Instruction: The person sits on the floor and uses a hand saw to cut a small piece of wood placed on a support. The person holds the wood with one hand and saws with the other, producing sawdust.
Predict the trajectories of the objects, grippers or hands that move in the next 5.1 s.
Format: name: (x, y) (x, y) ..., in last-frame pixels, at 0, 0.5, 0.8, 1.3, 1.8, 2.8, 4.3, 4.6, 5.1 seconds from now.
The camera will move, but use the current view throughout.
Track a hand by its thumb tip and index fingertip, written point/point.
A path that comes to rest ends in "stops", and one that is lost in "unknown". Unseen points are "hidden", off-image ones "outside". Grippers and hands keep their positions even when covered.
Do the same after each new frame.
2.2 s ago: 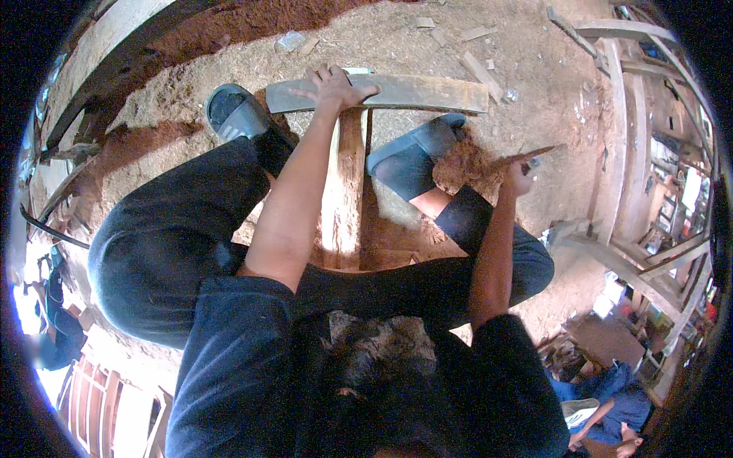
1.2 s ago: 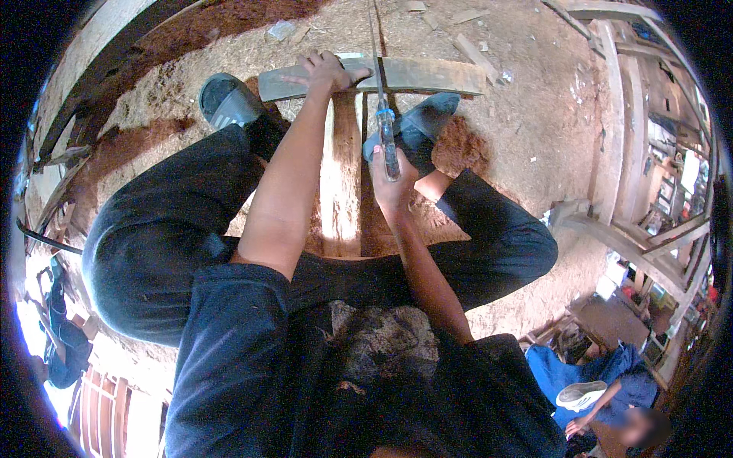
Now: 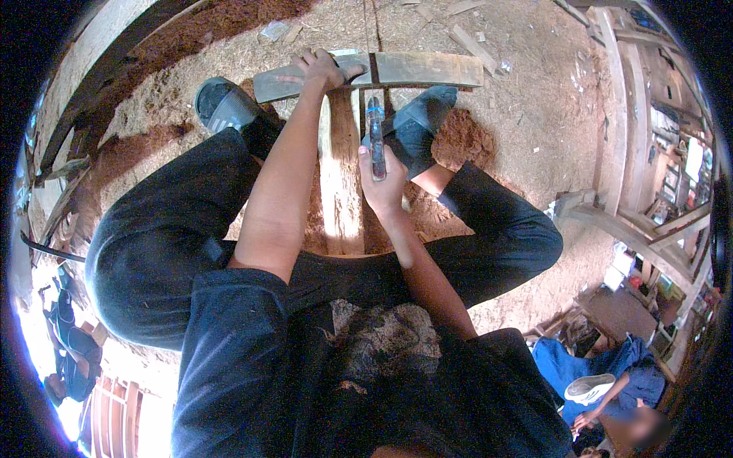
hand saw with blue handle: (373, 94) (387, 80) (519, 87) (507, 126) (504, 124) (464, 85) (456, 137) (456, 158) (461, 146)
left hand: (352, 70)/(310, 51) (360, 74)/(317, 54) (350, 70)/(309, 52) (349, 69)/(309, 52) (351, 71)/(311, 52) (349, 71)/(320, 50) (344, 70)/(303, 49) (338, 71)/(299, 52) (333, 69)/(297, 50)
right hand: (359, 149)/(360, 154) (393, 142)/(391, 143) (504, 132)/(494, 137) (489, 139)/(487, 145) (479, 140)/(493, 135) (455, 137)/(455, 143) (437, 207)/(438, 202) (438, 225)/(438, 226) (444, 209)/(444, 210)

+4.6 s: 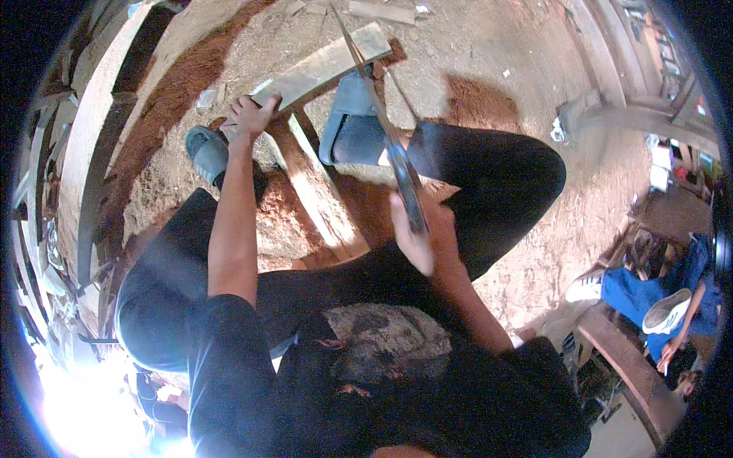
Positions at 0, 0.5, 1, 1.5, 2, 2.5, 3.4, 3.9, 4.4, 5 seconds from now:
hand saw with blue handle: (385, 126) (383, 112) (386, 121) (415, 144) (404, 134) (386, 109) (374, 83) (378, 78) (401, 105) (394, 110)
left hand: (280, 100)/(245, 101) (278, 100)/(245, 100) (283, 94)/(248, 97) (355, 73)/(319, 41) (362, 73)/(325, 43) (357, 69)/(319, 46) (344, 79)/(321, 49) (337, 77)/(321, 44) (337, 78)/(324, 44) (339, 81)/(327, 46)
right hand: (396, 199)/(401, 199) (396, 180)/(400, 182) (407, 182)/(412, 187) (434, 212)/(438, 219) (423, 197)/(426, 203) (404, 167)/(408, 176) (404, 151)/(407, 155) (405, 142)/(411, 148) (417, 169)/(420, 166) (404, 159)/(407, 164)

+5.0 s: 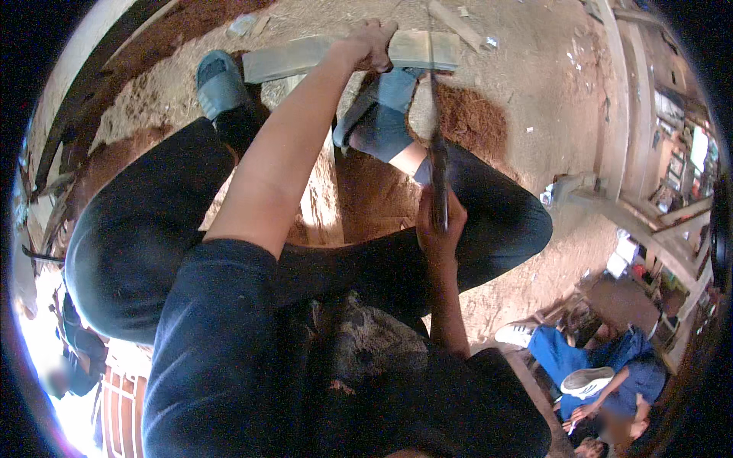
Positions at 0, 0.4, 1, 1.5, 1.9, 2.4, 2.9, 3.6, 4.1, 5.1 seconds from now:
hand saw with blue handle: (436, 126) (429, 151) (432, 136) (427, 131) (436, 125) (429, 123) (427, 165) (422, 134) (431, 162) (427, 108)
left hand: (384, 66)/(390, 27) (377, 70)/(382, 30) (380, 70)/(385, 33) (378, 64)/(381, 29) (377, 66)/(380, 32) (378, 66)/(382, 33) (381, 65)/(384, 32) (387, 67)/(380, 21) (380, 62)/(384, 30) (375, 80)/(380, 37)
right hand: (425, 176)/(425, 181) (414, 220)/(417, 217) (415, 192)/(416, 199) (405, 202)/(407, 208) (415, 191)/(417, 199) (412, 190)/(414, 194) (408, 220)/(411, 229) (407, 193)/(409, 200) (415, 211)/(416, 217) (411, 173)/(414, 182)

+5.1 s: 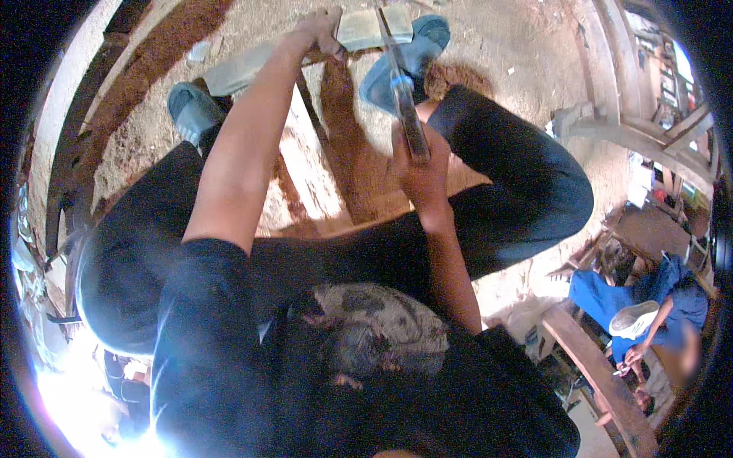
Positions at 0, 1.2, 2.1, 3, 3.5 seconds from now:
hand saw with blue handle: (396, 71) (347, 68) (335, 75) (352, 74) (340, 55)
short wooden plank: (307, 46) (287, 55) (273, 47) (277, 40) (270, 44)
left hand: (345, 63)/(338, 23) (319, 63)/(300, 28) (303, 45)/(267, 25) (304, 43)/(270, 23) (299, 48)/(266, 27)
right hand: (399, 138)/(404, 147) (355, 128)/(360, 137) (345, 137)/(354, 142) (362, 126)/(364, 131) (352, 102)/(357, 109)

